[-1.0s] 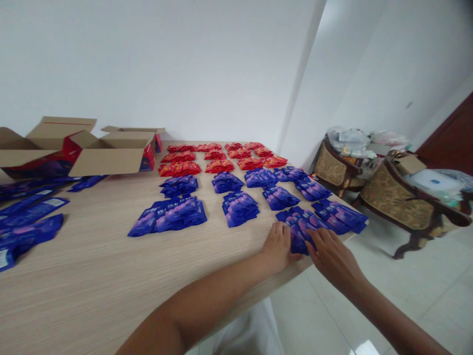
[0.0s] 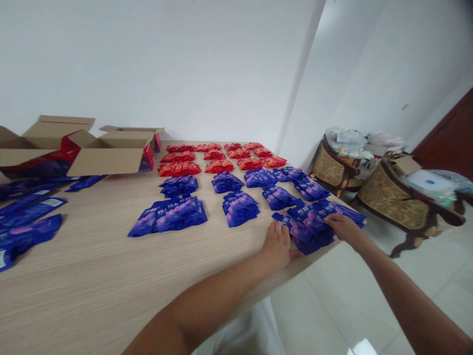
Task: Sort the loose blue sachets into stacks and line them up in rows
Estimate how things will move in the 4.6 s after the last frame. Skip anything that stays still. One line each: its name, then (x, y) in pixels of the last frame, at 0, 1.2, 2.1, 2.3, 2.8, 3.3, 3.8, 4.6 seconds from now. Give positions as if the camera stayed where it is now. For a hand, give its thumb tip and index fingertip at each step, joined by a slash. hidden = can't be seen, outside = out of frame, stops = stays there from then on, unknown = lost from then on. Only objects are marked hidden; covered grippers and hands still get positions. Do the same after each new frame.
left hand: (305, 253)/(290, 232) (293, 244)/(294, 226) (302, 252)/(301, 229) (305, 253)/(302, 230) (305, 252)/(302, 230) (305, 253)/(302, 231) (296, 248)/(303, 235) (297, 245)/(299, 229)

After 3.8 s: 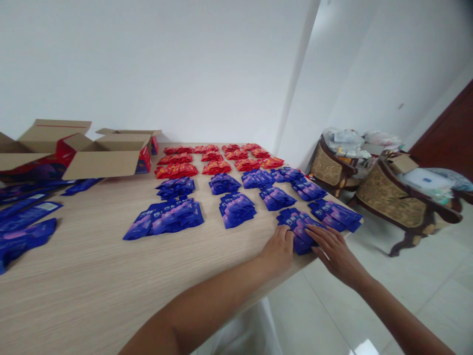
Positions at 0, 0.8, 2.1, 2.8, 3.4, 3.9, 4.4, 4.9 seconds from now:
left hand: (292, 248)/(299, 235) (293, 246)/(295, 229) (297, 241)/(294, 229) (291, 241)/(294, 228) (288, 242)/(289, 230) (287, 243)/(289, 230) (294, 253)/(295, 236) (303, 260)/(297, 235)
right hand: (314, 249)/(306, 232) (302, 250)/(296, 231) (321, 241)/(312, 224) (319, 245)/(311, 227) (321, 242)/(311, 226) (304, 234)/(294, 220) (304, 243)/(295, 232) (304, 245)/(296, 231)

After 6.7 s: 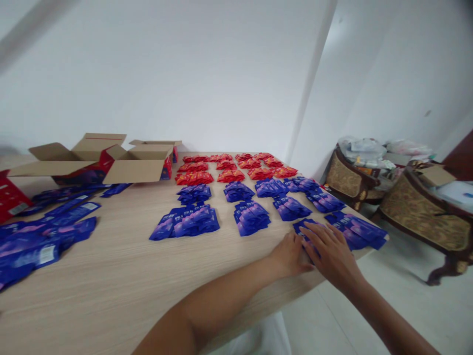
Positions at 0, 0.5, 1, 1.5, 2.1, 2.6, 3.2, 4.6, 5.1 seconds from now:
stack of blue sachets: (309, 237) (307, 250) stops
left hand: (318, 273)/(314, 245) (151, 243)/(152, 231) (27, 274)/(13, 262) (115, 226)/(105, 223) (157, 236)/(160, 224) (154, 242)/(158, 230) (157, 241)/(160, 230) stops
right hand: (307, 243)/(301, 231) (224, 234)/(221, 220) (205, 250)/(197, 238) (210, 251)/(200, 242) (275, 243)/(287, 231) (288, 245)/(285, 235) (326, 236)/(325, 224) unknown

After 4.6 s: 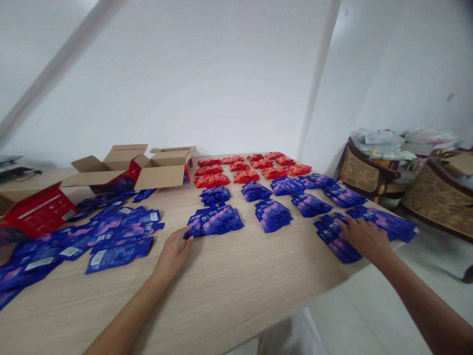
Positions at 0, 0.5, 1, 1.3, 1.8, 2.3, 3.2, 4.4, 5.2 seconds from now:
blue sachet: (111, 257) (111, 257) (111, 257) (111, 257) (112, 254) (119, 242) (103, 239) (193, 257) (148, 246)
blue sachet: hidden hidden hidden hidden hidden hidden hidden (180, 285) (146, 292)
left hand: (193, 238)/(192, 228) (193, 238)/(193, 227) (187, 237)/(189, 227) (156, 241)/(144, 228) (154, 247)/(139, 233) (117, 258)/(133, 236) (105, 248)/(108, 245) (189, 260)/(185, 266) (190, 254)/(189, 256)

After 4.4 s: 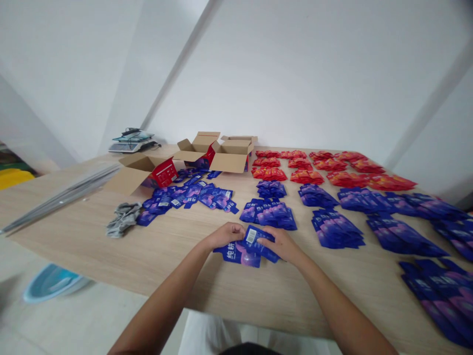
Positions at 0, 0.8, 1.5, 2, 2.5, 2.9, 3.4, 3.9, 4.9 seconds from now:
blue sachet: (260, 243) (244, 227) (267, 231) (251, 240) (271, 242) (271, 242) (271, 242) (271, 242) (296, 256)
blue sachet: (240, 254) (220, 249) (234, 244) (246, 252) (266, 253) (266, 253) (266, 253) (266, 253) (283, 257)
blue sachet: (225, 203) (225, 203) (225, 203) (225, 203) (224, 205) (228, 228) (245, 249) (266, 260) (267, 256)
left hand: (247, 239)/(243, 241) (252, 236)/(249, 236) (243, 256)/(240, 238) (239, 261)/(248, 242) (230, 214)/(230, 203) (232, 241)/(232, 235) (243, 265)/(240, 243) (266, 292)/(268, 257) (280, 320)/(282, 279)
right hand: (259, 241)/(258, 238) (267, 231)/(261, 217) (277, 230)/(272, 235) (267, 237)/(263, 243) (249, 266)/(241, 251) (266, 272)/(261, 253) (272, 278)/(269, 254) (282, 266)/(280, 247) (292, 297)/(292, 271)

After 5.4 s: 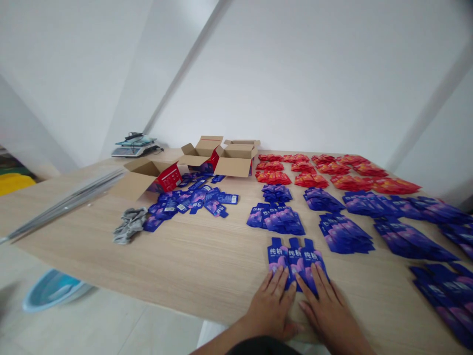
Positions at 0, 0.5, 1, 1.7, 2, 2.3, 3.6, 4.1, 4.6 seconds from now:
blue sachet: (216, 208) (216, 208) (216, 208) (219, 217) (223, 215) (252, 226) (246, 242) (265, 266) (272, 242)
left hand: (300, 336)/(298, 287) (295, 280)/(292, 257) (246, 226)/(244, 217) (220, 223)/(223, 212) (223, 218)/(225, 218) (252, 214)/(256, 220) (249, 233)/(251, 235) (266, 282)/(275, 268) (249, 228)/(259, 238)
right hand: (301, 302)/(297, 279) (298, 269)/(291, 252) (287, 279)/(282, 258) (276, 267)/(268, 250) (273, 261)/(267, 246) (256, 241)/(252, 240) (278, 243)/(267, 232) (283, 247)/(272, 235) (290, 242)/(284, 245)

